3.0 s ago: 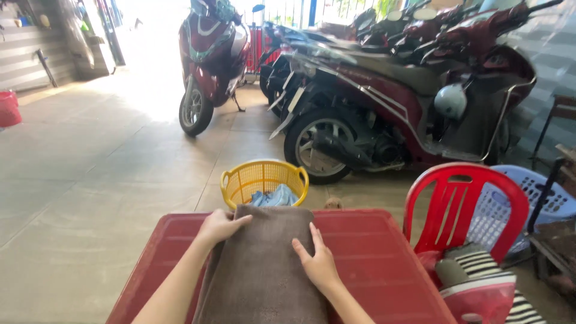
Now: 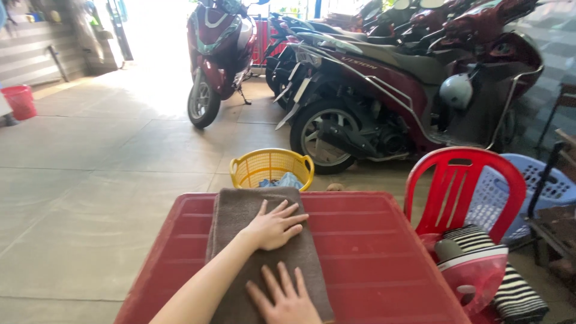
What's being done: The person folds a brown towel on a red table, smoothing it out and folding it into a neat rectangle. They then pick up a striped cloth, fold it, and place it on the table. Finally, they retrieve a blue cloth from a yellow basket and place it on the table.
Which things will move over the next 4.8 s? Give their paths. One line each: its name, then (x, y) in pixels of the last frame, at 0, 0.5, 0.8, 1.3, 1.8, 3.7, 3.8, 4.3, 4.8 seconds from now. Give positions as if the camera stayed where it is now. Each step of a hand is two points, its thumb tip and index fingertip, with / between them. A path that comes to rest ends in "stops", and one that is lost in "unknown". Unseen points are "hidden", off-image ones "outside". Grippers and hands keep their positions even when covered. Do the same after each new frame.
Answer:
brown towel: (265, 257) (264, 250) (263, 252) (320, 264) (331, 277) (332, 259) stops
black and white striped scarf: (495, 268) (495, 268) (495, 268) (495, 268) (495, 268) (496, 276) (499, 277) outside (532, 246)
left hand: (300, 226)/(308, 214) (238, 190)/(230, 189) (219, 201)/(214, 187) (211, 203)/(219, 214) (317, 218)/(320, 210) (243, 234)/(245, 221) (244, 230)/(246, 218) (272, 227)/(279, 215) (397, 236)/(394, 184)

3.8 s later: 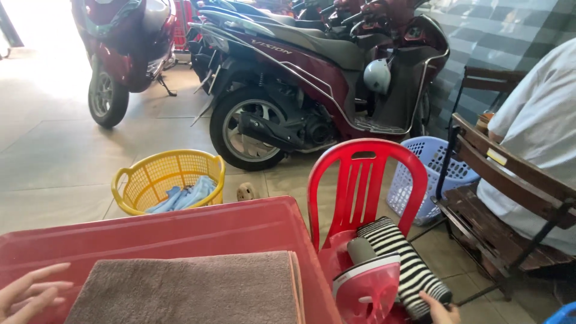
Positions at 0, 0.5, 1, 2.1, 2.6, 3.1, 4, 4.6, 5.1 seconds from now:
black and white striped scarf: (405, 265) (467, 261) (379, 317) outside outside outside outside outside outside
left hand: (53, 288)/(66, 265) (70, 288)/(91, 265) outside/(123, 252) outside outside outside/(23, 318) outside/(70, 261) outside/(33, 281) outside
right hand: (421, 293)/(446, 308) (488, 238)/(519, 234) (426, 206)/(412, 148) outside/(255, 314) outside outside/(242, 301) (222, 310)/(264, 252) outside/(256, 272) outside

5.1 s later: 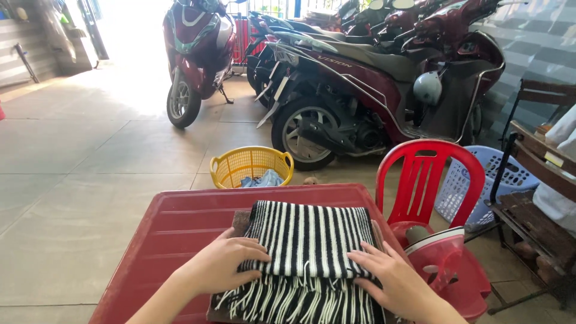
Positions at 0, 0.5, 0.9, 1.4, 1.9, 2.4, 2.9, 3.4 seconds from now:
brown towel: (239, 225) (239, 225) (239, 225) (239, 225) (239, 225) (239, 229) (249, 229) (355, 180)
black and white striped scarf: (308, 252) (305, 255) (312, 252) (305, 246) (308, 253) (306, 252) (311, 256) (404, 227)
left hand: (262, 277)/(271, 260) (233, 275)/(250, 271) (281, 218)/(292, 190) (280, 221)/(256, 200) (239, 223)/(223, 211) (255, 232)/(245, 251) (267, 246)/(262, 243) (357, 204)/(348, 195)
right hand: (356, 283)/(347, 257) (366, 306)/(351, 290) (371, 211)/(373, 174) (324, 227)/(355, 209) (388, 233)/(398, 224) (353, 249)/(375, 257) (361, 251)/(375, 252) (471, 257)/(489, 226)

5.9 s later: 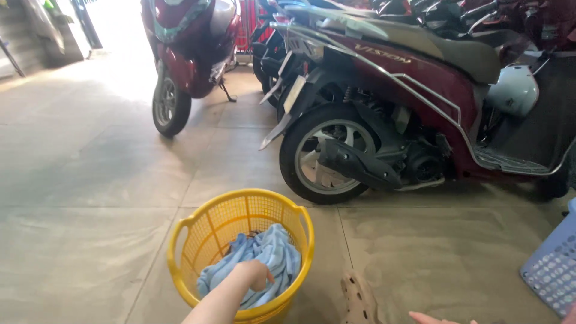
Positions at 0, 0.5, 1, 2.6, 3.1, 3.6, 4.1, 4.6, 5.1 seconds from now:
light blue cloth: (256, 261) (251, 271) (224, 228) (240, 239) outside outside (271, 322) outside outside
left hand: (258, 282)/(274, 282) (269, 263)/(267, 265) (150, 100)/(161, 81) (3, 105)/outside outside outside unknown

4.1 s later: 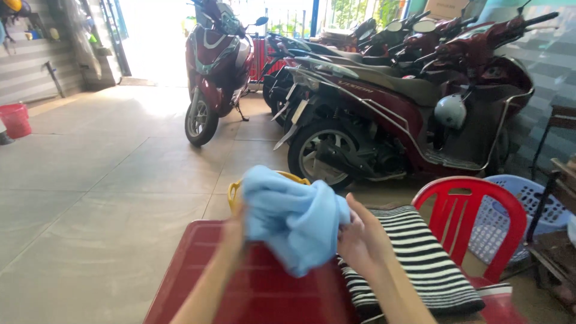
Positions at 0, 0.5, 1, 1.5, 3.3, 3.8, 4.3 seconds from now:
brown towel: (441, 319) (441, 319) (441, 319) (441, 319) (441, 319) (441, 319) outside
black and white striped scarf: (414, 261) (414, 261) (414, 261) (414, 261) (414, 261) (414, 261) (378, 264)
light blue cloth: (292, 221) (263, 229) stops
left hand: (256, 214)/(260, 217) (232, 260)/(244, 249) (352, 215)/(349, 197) (319, 218)/(315, 209) unknown
right hand: (347, 196)/(329, 199) outside outside/(513, 322) (466, 315)/(473, 314) unknown

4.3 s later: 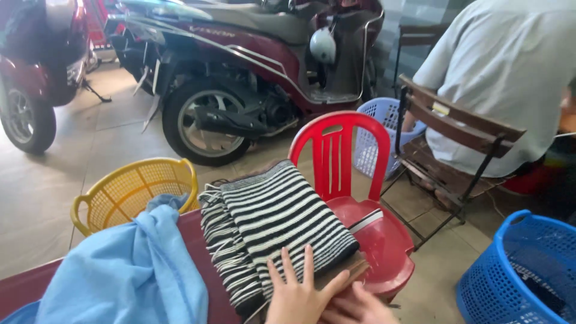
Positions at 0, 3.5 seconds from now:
black and white striped scarf: (275, 229) (373, 214)
left hand: (331, 288)/(347, 266) outside
right hand: (356, 278)/(333, 280) (405, 228)/(407, 212)

